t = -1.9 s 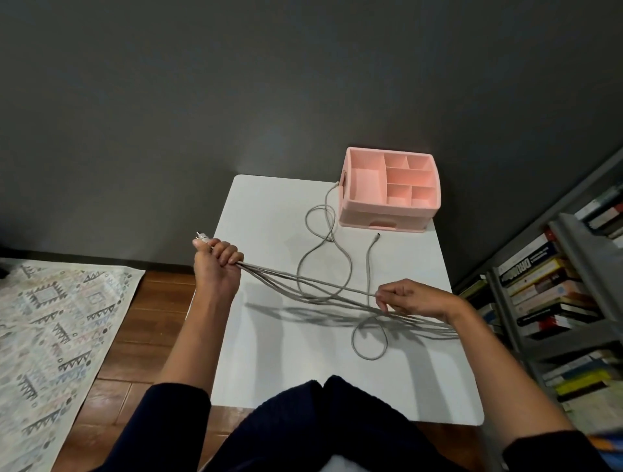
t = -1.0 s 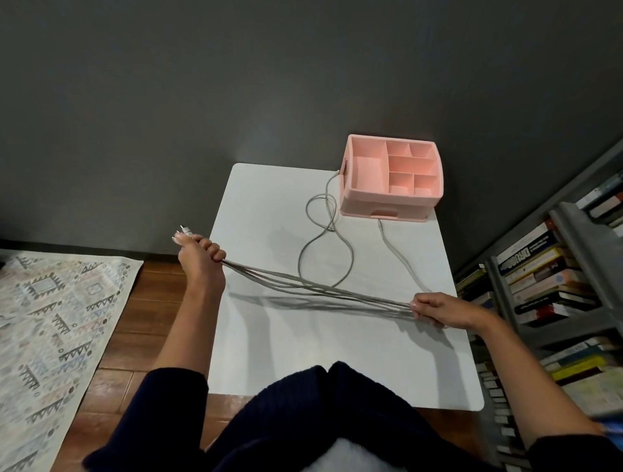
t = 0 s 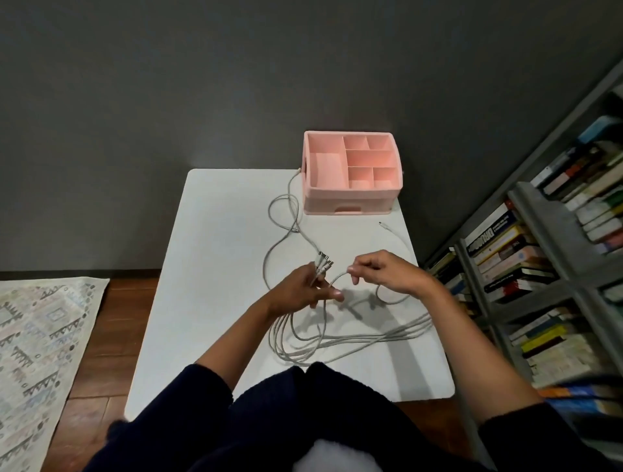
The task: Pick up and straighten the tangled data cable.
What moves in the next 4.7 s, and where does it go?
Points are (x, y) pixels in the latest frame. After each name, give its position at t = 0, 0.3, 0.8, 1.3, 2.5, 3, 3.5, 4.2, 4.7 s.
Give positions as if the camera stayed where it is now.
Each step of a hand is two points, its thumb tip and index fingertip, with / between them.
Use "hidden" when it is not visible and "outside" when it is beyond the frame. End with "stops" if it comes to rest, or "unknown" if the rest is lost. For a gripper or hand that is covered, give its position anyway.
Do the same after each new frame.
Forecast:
bundle of gray data cables: (316, 343) (314, 322) (309, 317) (309, 316) (316, 325) (313, 310) (309, 308) (308, 313) (312, 312)
left hand: (342, 294)/(338, 300) (308, 265)/(293, 268) (282, 257)/(272, 264) (273, 250)/(259, 252) (300, 262)/(285, 265) (270, 234)/(252, 243) (218, 243)/(218, 249) (249, 240)/(237, 252) (296, 247)/(280, 252)
right hand: (347, 268)/(354, 284) (371, 261)/(374, 278) (409, 267)/(404, 274) (430, 281)/(427, 275) (464, 277)/(464, 273) (448, 247)/(453, 252) (419, 282)/(418, 279) (425, 295)/(424, 291) (322, 259)/(317, 225)

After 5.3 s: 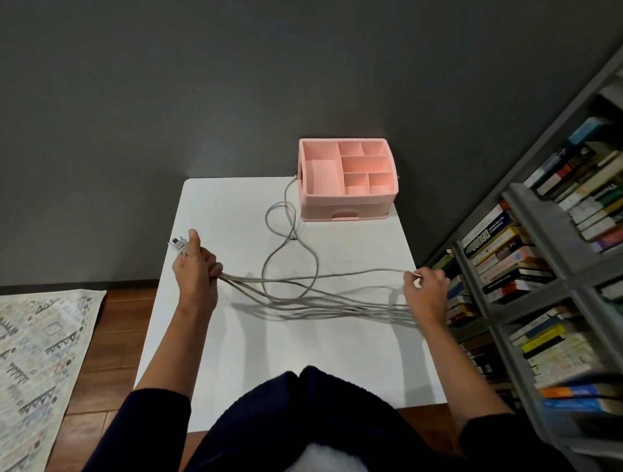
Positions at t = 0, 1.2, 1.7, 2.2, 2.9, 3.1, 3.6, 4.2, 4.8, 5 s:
bundle of gray data cables: (302, 301) (282, 303) (276, 304) (276, 299) (276, 308) (280, 309) (287, 312) (291, 322) (290, 302) (290, 301)
single gray data cable: (292, 236) (292, 236) (292, 236) (264, 251) (265, 254) (249, 249) (288, 345) (282, 338) (308, 333) (319, 351)
left hand: (196, 231)/(194, 252) (170, 235)/(184, 261) (177, 234)/(188, 259) (185, 229)/(195, 251) (182, 235)/(195, 254) (187, 234)/(201, 248) (210, 227)/(244, 233) (222, 220)/(243, 237) (205, 218)/(216, 235) (199, 216)/(208, 238)
right hand: (409, 275)/(411, 280) (301, 290)/(306, 301) (275, 239)/(272, 239) (274, 242)/(263, 233) (253, 240)/(254, 223) (250, 220)/(246, 208) (239, 220)/(238, 233) (233, 210)/(237, 225) (252, 252)/(256, 264) (251, 252)/(258, 271)

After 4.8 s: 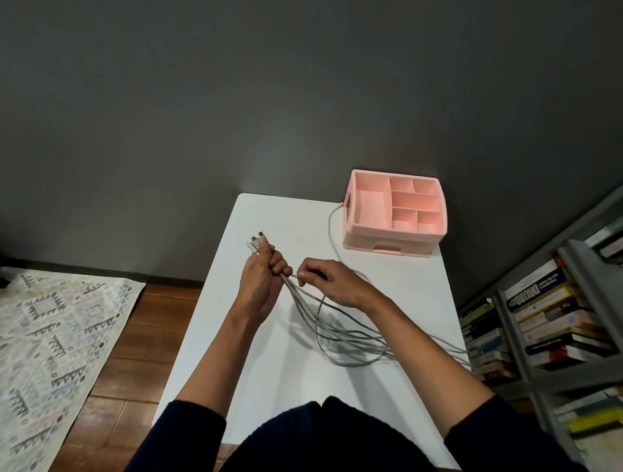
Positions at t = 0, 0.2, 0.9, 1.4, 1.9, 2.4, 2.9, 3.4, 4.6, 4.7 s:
bundle of gray data cables: (331, 329) (331, 328) (322, 321) (305, 310) (286, 326) (280, 337) (306, 343) (315, 355) (324, 356) (325, 355)
single gray data cable: (346, 365) (355, 387) (345, 298) (383, 280) (363, 288) (348, 300) (356, 293) (361, 309) (391, 291) (392, 292)
left hand: (263, 235)/(270, 253) (258, 233)/(264, 254) (232, 240)/(238, 262) (201, 249)/(212, 265) (162, 256)/(167, 263) (176, 260)/(163, 267) (324, 309)/(306, 289) (303, 306)/(301, 303) (265, 291)/(262, 287) (268, 291)/(265, 287)
right hand: (300, 273)/(302, 286) (299, 274)/(304, 293) (352, 291)/(364, 310) (368, 320)/(379, 340) (363, 328)/(375, 346) (369, 340)/(377, 358) (352, 327)/(361, 345) (367, 314)/(373, 334) (470, 294)/(467, 298) (475, 296)/(473, 299)

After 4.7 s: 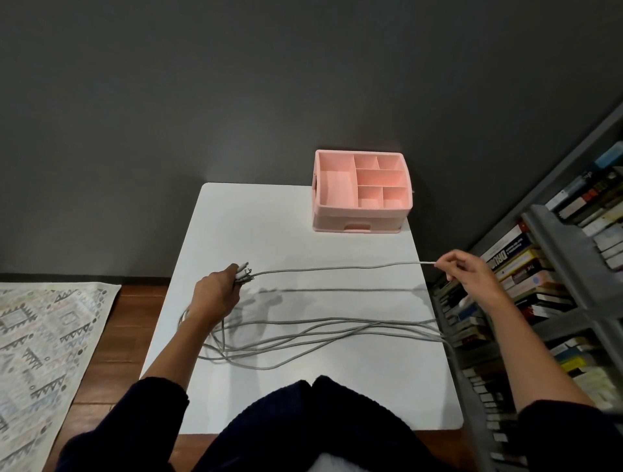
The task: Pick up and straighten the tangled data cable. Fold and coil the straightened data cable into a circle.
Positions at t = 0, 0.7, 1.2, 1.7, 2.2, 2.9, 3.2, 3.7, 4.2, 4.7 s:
bundle of gray data cables: (297, 338) (299, 338) (293, 338) (256, 321) (254, 298) (215, 242) (238, 253) (256, 261) (262, 265) (262, 273)
single gray data cable: (341, 268) (347, 286) (330, 287) hidden hidden hidden hidden hidden hidden hidden
left hand: (235, 280)/(231, 276) (247, 278)/(240, 274) (247, 245)/(245, 252) (191, 167)/(206, 185) (127, 160)/(153, 186) (95, 141)/(116, 169) (104, 146)/(122, 175) (84, 147)/(108, 174) (95, 170)/(114, 196) (87, 202)/(107, 223)
right hand: (437, 266)/(436, 269) (431, 301)/(432, 301) (405, 290)/(400, 286) (193, 287)/(207, 237) (194, 218)/(208, 248) (213, 236)/(243, 262) (246, 241)/(258, 268) (301, 277)/(303, 292) (338, 285)/(344, 305) (359, 286)/(372, 311)

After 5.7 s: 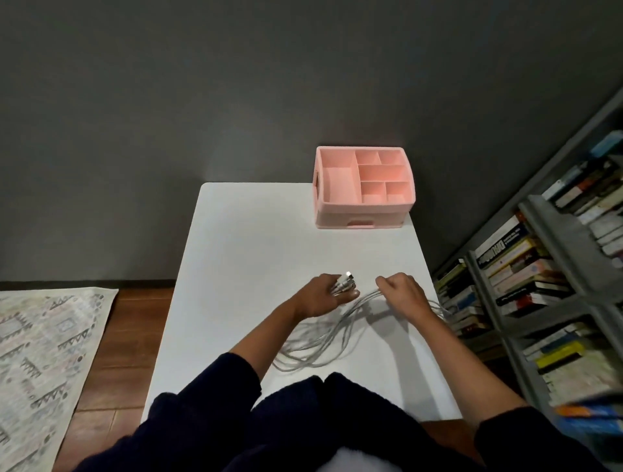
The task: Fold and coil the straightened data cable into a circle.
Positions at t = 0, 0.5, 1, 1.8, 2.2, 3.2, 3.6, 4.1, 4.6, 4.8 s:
bundle of gray data cables: (331, 331) (321, 306) (312, 287) (337, 246) (322, 233) (302, 220) (313, 221) (301, 271) (275, 304) (273, 302)
left hand: (357, 294)/(346, 299) (359, 285)/(356, 290) (347, 266)/(352, 273) (347, 239)/(338, 254) (326, 225)/(322, 242) (298, 211)/(301, 228) (303, 215)/(303, 232) (266, 207)/(272, 224) (205, 142)/(225, 166) (159, 152)/(181, 170)
right hand: (379, 280)/(397, 295) (384, 281)/(396, 303) (418, 275)/(421, 298) (451, 277)/(448, 289) (448, 277)/(447, 290) (443, 299)/(441, 307) (405, 253)/(399, 268) (333, 234)/(345, 261) (220, 266)/(224, 258) (218, 254)/(228, 262)

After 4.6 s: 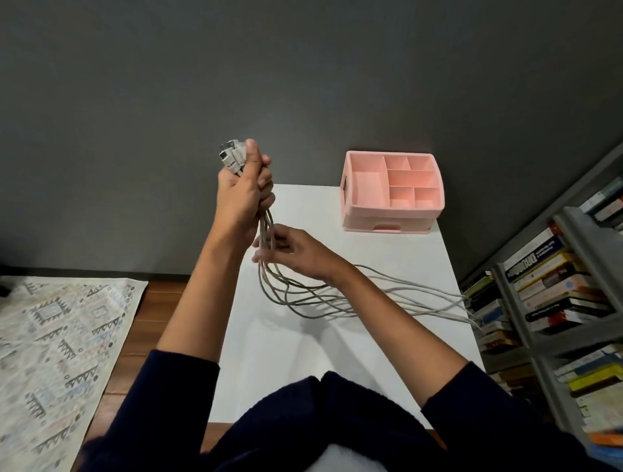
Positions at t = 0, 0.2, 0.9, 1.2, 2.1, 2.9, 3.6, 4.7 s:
bundle of gray data cables: (307, 297) (305, 295) (334, 288) (338, 284) (357, 284) (332, 234) (328, 250) (330, 248)
left hand: (253, 141)/(269, 164) (209, 149)/(228, 166) (205, 167)/(211, 196) (225, 165)/(223, 200) (214, 155)/(236, 199) (178, 129)/(205, 170) (148, 160)/(177, 197) (142, 166)/(174, 202)
right hand: (256, 258)/(259, 251) (255, 246)/(264, 255) (291, 232)/(296, 235) (298, 230)/(308, 254) (315, 231)/(331, 253) (335, 228)/(335, 247) (337, 248)/(337, 268) (354, 250)/(354, 267)

